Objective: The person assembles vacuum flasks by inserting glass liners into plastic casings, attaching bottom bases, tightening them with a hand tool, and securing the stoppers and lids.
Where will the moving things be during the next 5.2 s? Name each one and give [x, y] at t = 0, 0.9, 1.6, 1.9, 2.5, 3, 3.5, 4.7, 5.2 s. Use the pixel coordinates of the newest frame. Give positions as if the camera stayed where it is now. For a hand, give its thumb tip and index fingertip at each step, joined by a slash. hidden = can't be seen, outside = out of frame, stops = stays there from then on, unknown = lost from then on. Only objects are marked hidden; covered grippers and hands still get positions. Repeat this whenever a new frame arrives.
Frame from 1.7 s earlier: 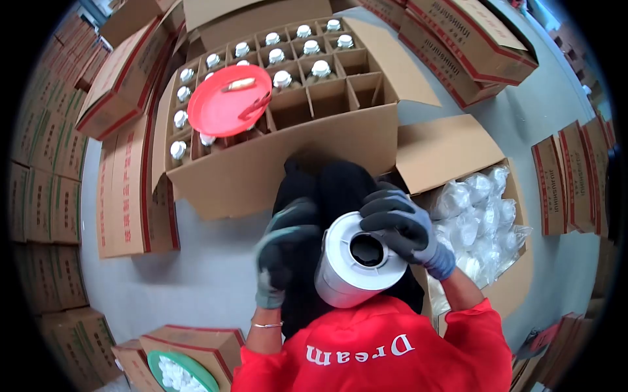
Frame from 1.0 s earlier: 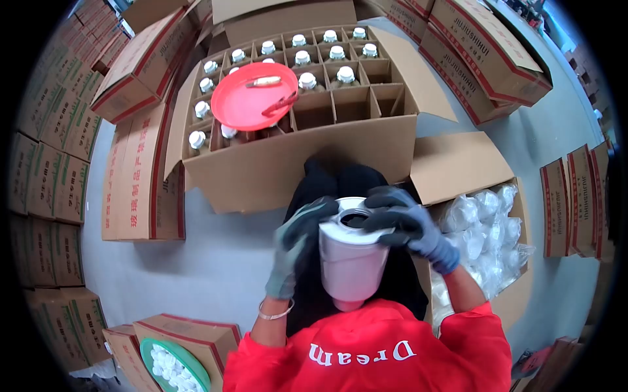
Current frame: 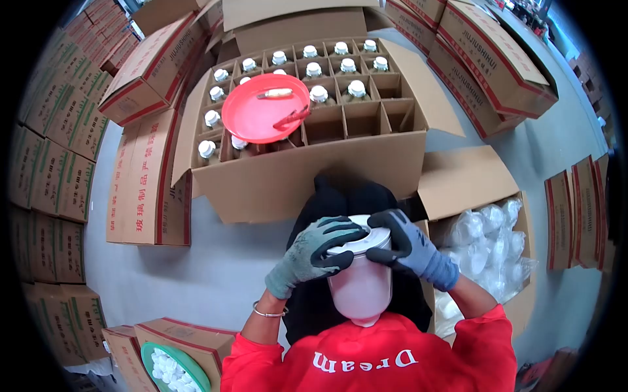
white plastic flask casing with handle: [360, 280] [358, 289] [352, 294] [352, 283] [362, 288] [365, 263] stops
round white flask base with black centre: [357, 234] [372, 249] [353, 274] [363, 240] [366, 227] [323, 166] [332, 159] [395, 120] [395, 120]
silvered glass liner with white stopper: [356, 92] [356, 92] [356, 92] [356, 92] [356, 92] [356, 92] [356, 92] [354, 77] [338, 155]
white cup-shaped flask lid: [365, 320] hidden hidden [349, 320] hidden hidden hidden hidden hidden
left hand: [350, 261]/[363, 232] [352, 208]/[373, 217] [341, 253]/[359, 246] [349, 223]/[362, 219] [370, 271]/[360, 229] [303, 167]/[334, 145] [312, 153]/[336, 141] [382, 171]/[367, 91] [306, 140]/[299, 105]
right hand: [371, 256]/[374, 221] [368, 291]/[375, 264] [349, 315]/[349, 295] [366, 269]/[366, 252] [385, 274]/[374, 250] [349, 184]/[338, 138] [350, 164]/[336, 132] [354, 70]/[364, 53] [384, 221]/[394, 176]

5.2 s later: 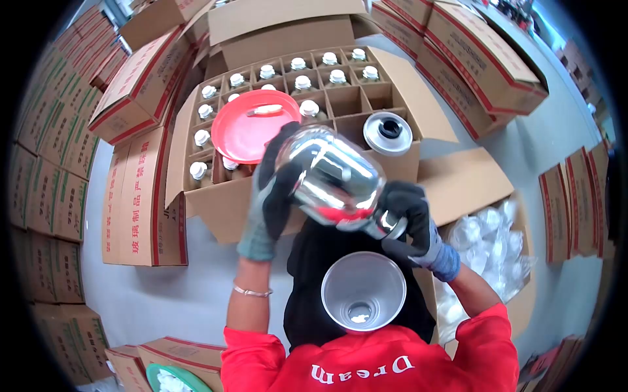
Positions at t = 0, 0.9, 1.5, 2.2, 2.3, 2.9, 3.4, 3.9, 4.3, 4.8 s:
white plastic flask casing with handle: [363, 293] [296, 307] [295, 301] [288, 300] [285, 301] [292, 295] [306, 287] [302, 278] [358, 299] [356, 292]
round white flask base with black centre: [388, 133] [388, 133] [388, 133] [388, 133] [388, 133] [388, 133] [388, 133] [388, 133] [388, 133] [335, 164]
silvered glass liner with white stopper: [334, 179] [339, 318] [321, 298] [321, 289] [319, 299] [340, 292] [346, 289] [354, 284] [362, 278] [355, 279]
white cup-shaped flask lid: hidden [409, 322] [382, 348] [382, 348] [382, 348] [386, 288] [382, 281] [372, 286] [366, 338] [359, 332]
left hand: [301, 170]/[291, 129] [257, 309]/[262, 291] [295, 301]/[285, 276] [288, 300]/[277, 280] [281, 297]/[270, 277] [283, 296]/[275, 278] [271, 299]/[262, 281] [265, 280]/[260, 263] [359, 278]/[347, 268] [315, 161]/[343, 158]
right hand: [383, 243]/[392, 199] [397, 346]/[409, 319] [335, 336]/[315, 283] [318, 333]/[313, 281] [317, 336]/[309, 286] [378, 306]/[401, 260] [383, 268]/[378, 242] [379, 309]/[392, 256] [398, 203]/[400, 193] [351, 185]/[340, 143]

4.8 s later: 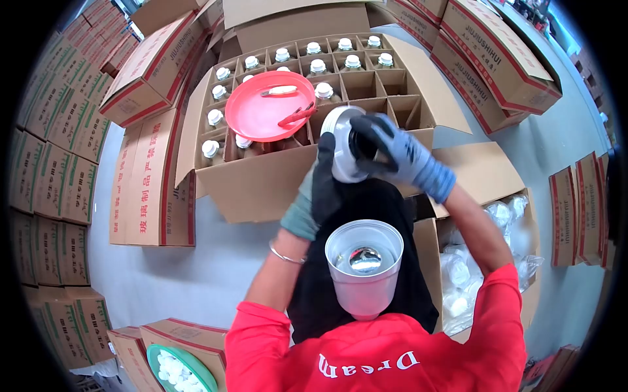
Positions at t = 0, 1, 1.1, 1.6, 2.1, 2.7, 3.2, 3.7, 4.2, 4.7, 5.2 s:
white plastic flask casing with handle: [365, 272] [376, 292] [378, 298] [375, 305] [400, 314] [417, 302] [421, 282] [410, 265] [391, 257] [354, 248] [356, 333]
round white flask base with black centre: [348, 144] [375, 260] [377, 265] [378, 273] [444, 308] [455, 298] [461, 278] [455, 261] [443, 245] [391, 207] [384, 335]
white cup-shaped flask lid: [366, 315] hidden hidden hidden [344, 324] hidden hidden [330, 270] [297, 270] [302, 296] [300, 301]
left hand: [330, 136]/[357, 136] [364, 297]/[381, 249] [373, 298]/[381, 253] [354, 264]/[365, 244] [369, 285]/[374, 282] [380, 302]/[393, 282] [385, 272]/[396, 254] [377, 256]/[391, 243] [344, 238]/[346, 216] [319, 240]/[326, 217] [366, 291]/[374, 290]
right hand: [365, 162]/[356, 120] [358, 237]/[345, 231] [357, 242]/[343, 237] [379, 258]/[371, 237] [440, 307]/[444, 284] [444, 286]/[446, 254] [437, 268]/[448, 229] [452, 230]/[431, 211] [441, 219]/[413, 200] [415, 259]/[382, 165] [380, 387]/[343, 361]

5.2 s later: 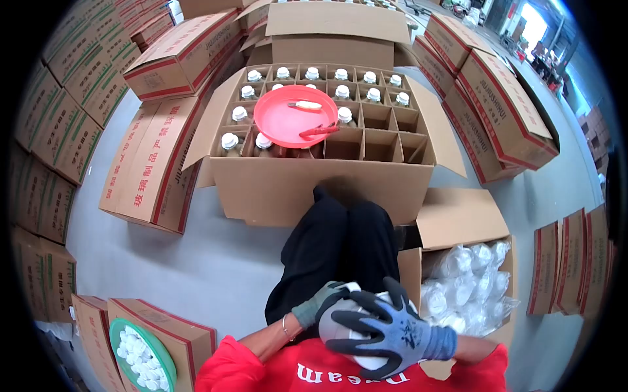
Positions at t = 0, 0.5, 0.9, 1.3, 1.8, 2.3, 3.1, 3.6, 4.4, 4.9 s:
white plastic flask casing with handle: [343, 331] [307, 306] [288, 259] [296, 259] [298, 266] [281, 226] [354, 290] [353, 308] stops
round white flask base with black centre: [371, 333] [330, 283] [287, 216] [305, 229] [309, 239] [305, 204] hidden hidden hidden hidden
white cup-shaped flask lid: [293, 294] [288, 301] [285, 306] hidden hidden hidden [371, 229] [371, 260] stops
red-handled pliers: [318, 131] [318, 131] [311, 135] [308, 189] [327, 228] [305, 176] [315, 126] stops
clear plastic bag: [454, 262] [454, 262] hidden hidden hidden hidden [465, 260] [480, 213] [385, 171] [360, 200]
left hand: [353, 299]/[361, 299] [284, 302]/[285, 289] [273, 264]/[274, 255] [272, 246]/[275, 236] [282, 254]/[285, 242] [242, 214]/[247, 208] [357, 270]/[350, 246] [365, 234]/[376, 200] [378, 184]/[374, 157] [327, 204]/[329, 194]
right hand: [365, 382]/[334, 349] [325, 277]/[308, 242] [306, 137]/[316, 127] [320, 195]/[297, 182] [338, 233]/[313, 217] [305, 184]/[303, 167] [452, 257]/[477, 252] [499, 179]/[492, 176] [396, 202]/[405, 154] [398, 209]/[405, 200]

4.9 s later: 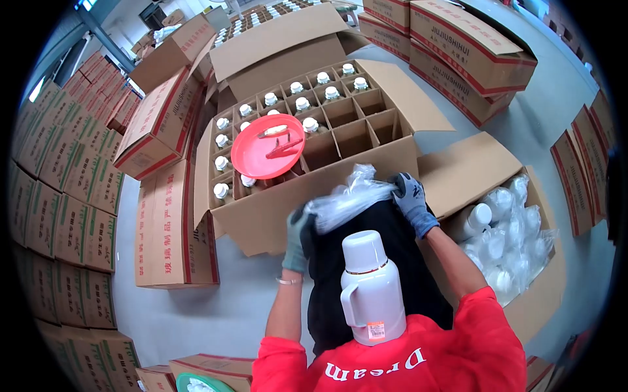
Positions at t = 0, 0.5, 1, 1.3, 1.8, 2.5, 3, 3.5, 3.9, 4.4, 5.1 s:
white plastic flask casing with handle: [373, 301] [373, 301] [373, 301] [373, 301] [373, 301] [373, 301] [373, 301] [373, 301] [373, 301] [373, 301] [387, 298]
clear plastic bag: [348, 199] [333, 239] [332, 256] [352, 256] [346, 237] [417, 206] [395, 185] [365, 203] [360, 231] [365, 288] [387, 291]
left hand: [315, 216]/[314, 206] [321, 281]/[320, 270] [327, 263]/[314, 250] [325, 271]/[323, 261] [310, 247]/[306, 235] [390, 185]/[398, 177] [365, 193]/[371, 182] [317, 213]/[323, 200] [315, 260]/[321, 251] [330, 345]/[338, 342] [418, 364]/[440, 351]
right hand: [392, 192]/[395, 180] [394, 256]/[397, 245] [388, 243]/[394, 237] [387, 249]/[390, 238] [407, 204]/[398, 202] [444, 239]/[444, 239] [402, 204]/[414, 185] [389, 209]/[393, 193] [389, 216]/[395, 202] [413, 317]/[408, 308] [401, 288]/[407, 265]

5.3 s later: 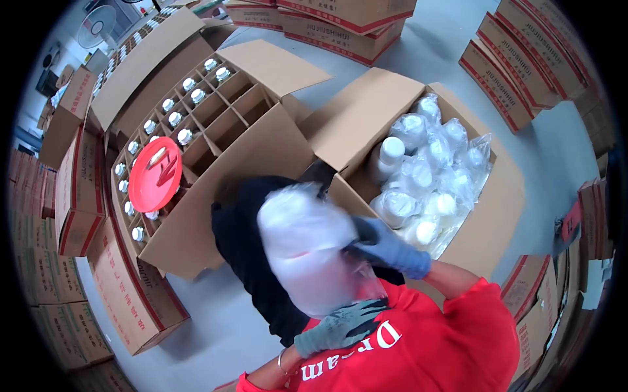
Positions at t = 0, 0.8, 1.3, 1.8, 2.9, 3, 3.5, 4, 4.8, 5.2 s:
white plastic flask casing with handle: [319, 263] [383, 172] [372, 175] [369, 176] [369, 176] [369, 176] [369, 176] [369, 176] [369, 176] hidden
white cup-shaped flask lid: [289, 214] [377, 152] [370, 172] [369, 172] [369, 172] [369, 172] [369, 172] [369, 172] hidden hidden
clear plastic bag: [314, 250] [383, 169] [373, 173] [367, 171] [367, 171] [367, 171] [367, 171] [367, 171] [367, 171] hidden
white plastic flask casing with handle: [386, 159] [386, 159] [393, 151] [393, 153] [279, 259] [273, 261] [268, 261] [258, 257] [229, 256] [269, 258]
round white flask base with black centre: hidden hidden hidden hidden [258, 225] [253, 228] [251, 224] [234, 222] [216, 138] [241, 107]
left hand: [373, 330]/[387, 308] [379, 186]/[370, 149] [376, 204]/[376, 192] [364, 194]/[358, 172] [209, 255]/[217, 235] [202, 254]/[212, 231] [199, 250]/[218, 233] [211, 254]/[209, 223] [223, 189]/[197, 158] [269, 252]/[260, 221]
right hand: [350, 245]/[343, 222] [395, 164]/[392, 156] [400, 153]/[402, 149] [412, 153]/[412, 148] [279, 205]/[270, 201] [268, 223]/[257, 214] [274, 214]/[261, 204] [258, 212]/[254, 176] [213, 139]/[214, 124] [189, 140]/[178, 130]

